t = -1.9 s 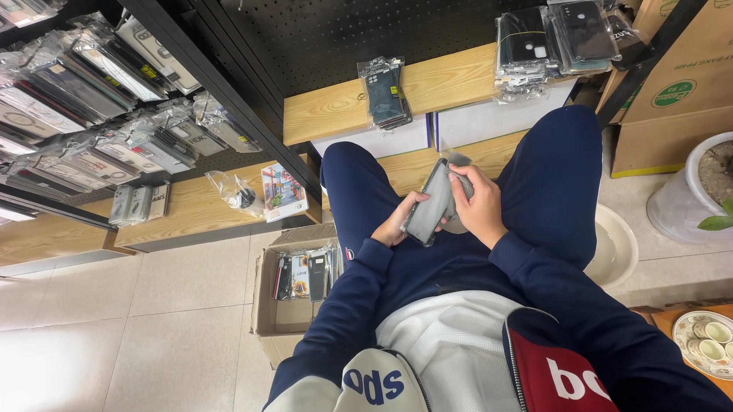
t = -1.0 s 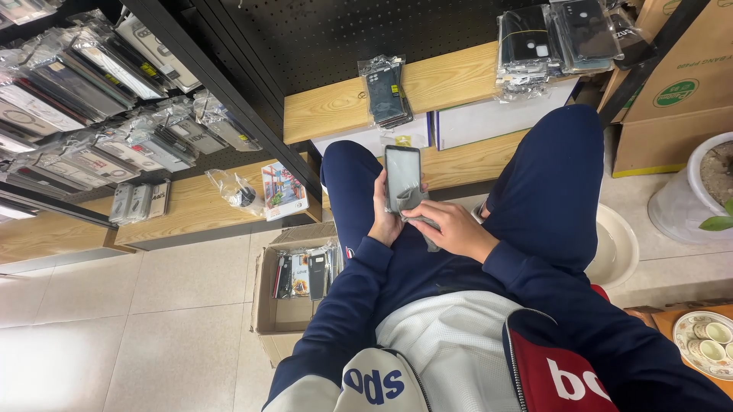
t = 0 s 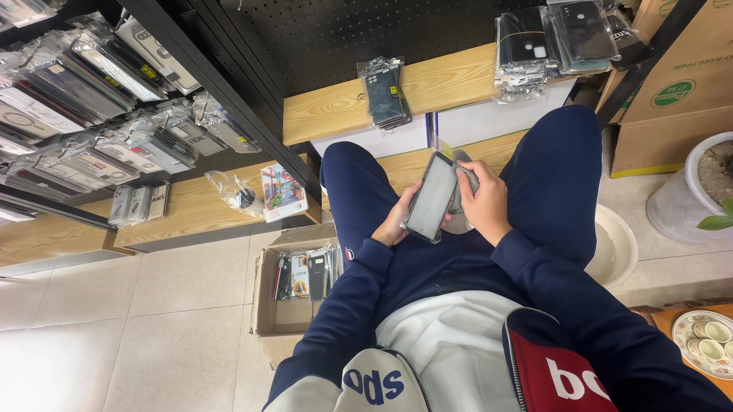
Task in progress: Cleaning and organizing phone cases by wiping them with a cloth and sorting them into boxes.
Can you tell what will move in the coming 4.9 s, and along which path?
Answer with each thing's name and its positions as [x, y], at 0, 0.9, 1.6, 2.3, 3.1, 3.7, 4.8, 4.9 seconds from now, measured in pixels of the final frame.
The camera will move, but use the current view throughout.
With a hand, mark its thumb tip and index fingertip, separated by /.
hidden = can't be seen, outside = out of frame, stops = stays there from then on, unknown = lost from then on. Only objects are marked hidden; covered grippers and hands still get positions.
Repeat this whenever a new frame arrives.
gray cleaning cloth: [464, 174] [431, 195] [446, 176] [459, 168] [459, 169] [448, 179] [465, 176] [465, 176]
single gray phone case in plastic sleeve: [432, 197] [436, 200] [431, 210] [433, 208] [434, 209] [418, 188] [430, 191] [433, 192]
left hand: [420, 175]/[444, 193] [415, 182]/[436, 194] [414, 180]/[442, 193] [415, 180]/[444, 193] [434, 191]/[447, 206] [399, 175]/[414, 182] [421, 174]/[441, 186] [425, 179]/[445, 190]
right hand: [460, 170]/[458, 168] [428, 198]/[424, 194] [439, 184]/[434, 178] [449, 175]/[448, 171] [452, 174]/[450, 171] [441, 184]/[440, 181] [457, 174]/[456, 173] [456, 172]/[456, 171]

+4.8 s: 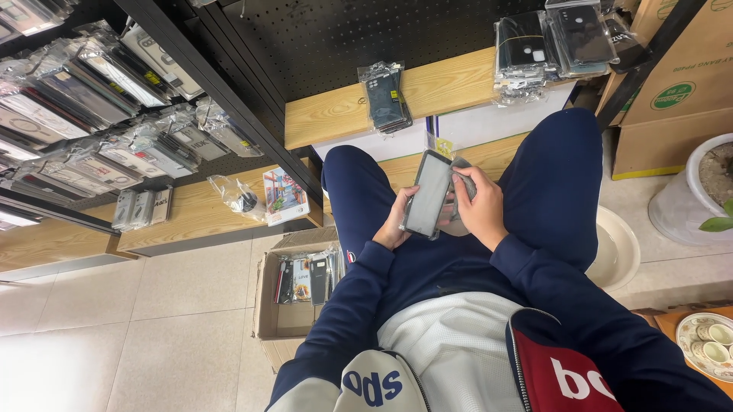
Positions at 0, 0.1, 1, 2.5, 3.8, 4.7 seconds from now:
gray cleaning cloth: [464, 179] [464, 178] [444, 179] [588, 169] hidden hidden
single gray phone case in plastic sleeve: [429, 193] [432, 194] [431, 210] [397, 146] hidden hidden
stack of bagged phone cases with yellow labels: [386, 98] [386, 98] [386, 98] [386, 98] [408, 110] [403, 103]
left hand: [420, 177]/[440, 188] [425, 181]/[444, 193] [414, 180]/[443, 197] [384, 139]/[410, 138] [410, 136]/[403, 150] [435, 132]/[413, 134]
right hand: [456, 176]/[455, 175] [456, 175]/[455, 174] [435, 191]/[430, 187] [601, 162]/[604, 158] [406, 142]/[422, 137] [419, 154]/[429, 133]

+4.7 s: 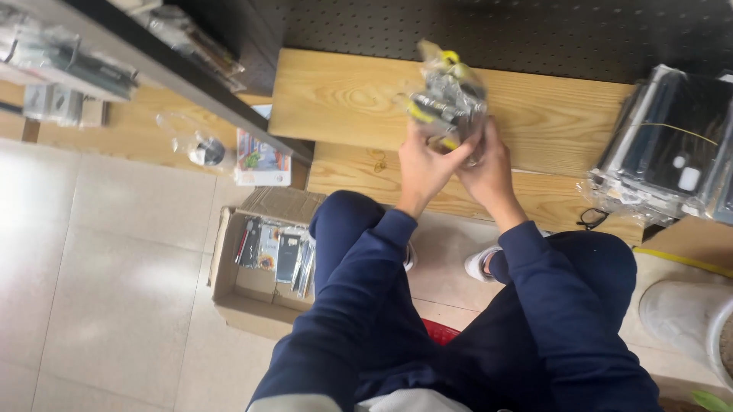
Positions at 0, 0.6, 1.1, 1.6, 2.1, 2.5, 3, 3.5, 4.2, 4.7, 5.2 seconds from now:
stack of bagged phone cases with yellow labels: [450, 105] [431, 109] [426, 138] [250, 259] [171, 380] [156, 365] [221, 308] [220, 295] [210, 308] [222, 301] [231, 300]
left hand: [478, 144]/[447, 125] [474, 133]/[421, 106] [464, 162]/[399, 86] [324, 245]/[256, 172] [224, 388]/[194, 313] [209, 359]/[184, 346] [245, 308]/[226, 304] [246, 297]/[222, 291] [239, 316]/[194, 294] [238, 314]/[208, 299] [243, 311]/[223, 300]
right hand: [443, 155]/[468, 130] [438, 160]/[457, 134] [462, 168]/[470, 135] [346, 243]/[343, 201] [281, 336]/[264, 312] [262, 320]/[251, 295] [264, 313]/[261, 301] [269, 312]/[268, 302] [267, 311]/[265, 304] [276, 306]/[273, 299] [273, 304]/[272, 297]

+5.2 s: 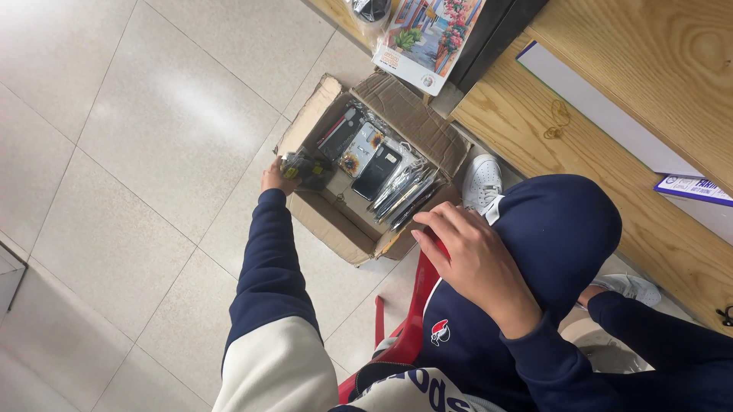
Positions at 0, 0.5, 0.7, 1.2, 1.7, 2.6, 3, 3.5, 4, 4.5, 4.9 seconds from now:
stack of bagged phone cases with yellow labels: [302, 169] [297, 174] [288, 178] [363, 188] stops
left hand: [299, 181]/[282, 159] [293, 189]/[264, 154] [288, 196]/[256, 161] [437, 142]/[428, 94] outside outside outside outside outside outside outside
right hand: [418, 233]/[415, 222] [415, 242]/[410, 233] [411, 249]/[410, 243] [645, 285]/[657, 277] outside outside outside outside outside outside outside

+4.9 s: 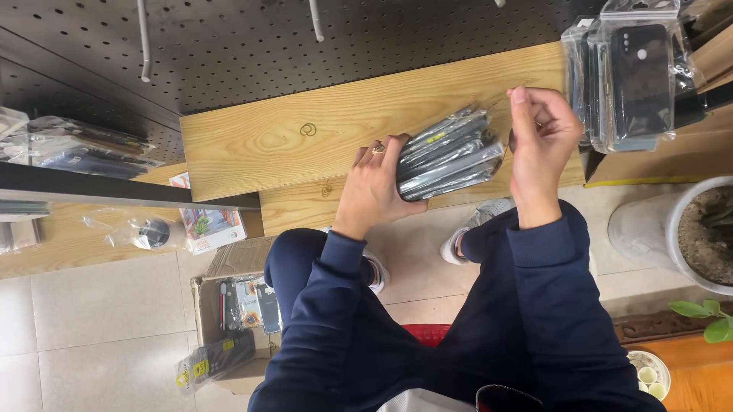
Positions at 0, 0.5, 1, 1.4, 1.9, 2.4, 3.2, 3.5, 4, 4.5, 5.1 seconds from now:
gray cleaning cloth: hidden hidden hidden hidden hidden [549, 251] [506, 276] [509, 280] [538, 275] [536, 272] hidden
thick bundle of bagged black phone cases: [449, 154] [443, 164] [413, 133] [354, 118] [322, 114] [391, 127] stops
left hand: [425, 203]/[408, 143] [419, 214]/[409, 153] [417, 171]/[386, 138] [350, 138]/[347, 141] [316, 136]/[305, 126] [398, 178]/[384, 144] [595, 226]/[588, 203] [598, 228]/[592, 208] [607, 234]/[601, 213] [611, 236]/[605, 215] [727, 260]/[692, 242]
right hand: [518, 88]/[514, 93] [484, 103]/[488, 107] [501, 88]/[504, 89] [480, 81]/[477, 80] [533, 107]/[533, 97] [539, 271]/[542, 271] [497, 283]/[511, 280] [499, 277]/[506, 281] [532, 266]/[536, 271] [535, 263]/[531, 273] [564, 261]/[554, 262]

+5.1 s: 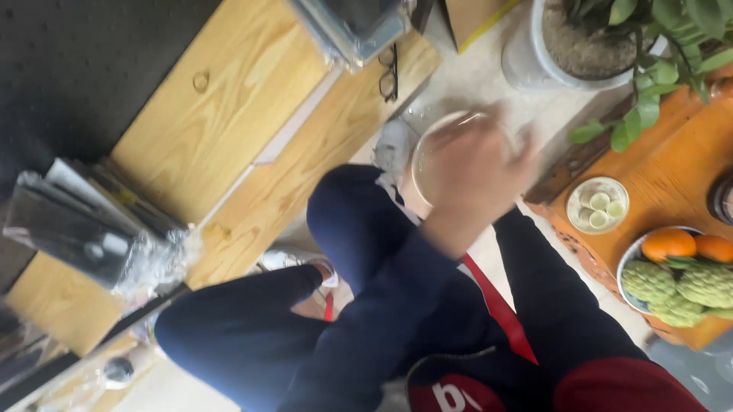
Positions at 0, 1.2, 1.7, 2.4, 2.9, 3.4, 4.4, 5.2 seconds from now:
gray cleaning cloth: hidden [506, 184] [498, 181] [499, 172] [525, 167] [512, 171] [513, 214] [502, 180]
left hand: [535, 137]/[505, 130] [485, 187]/[486, 168] [469, 180]/[476, 173] [468, 189]/[486, 153] [509, 188]/[519, 158] [503, 186]/[517, 162] [508, 185]/[531, 183] [521, 191]/[489, 187]
right hand: [481, 162]/[477, 166] [502, 188]/[511, 183] [505, 182]/[507, 181] [511, 172]/[510, 171] [563, 156]/[559, 157] [550, 178]/[565, 162] [493, 220]/[487, 188] [501, 169]/[505, 165]

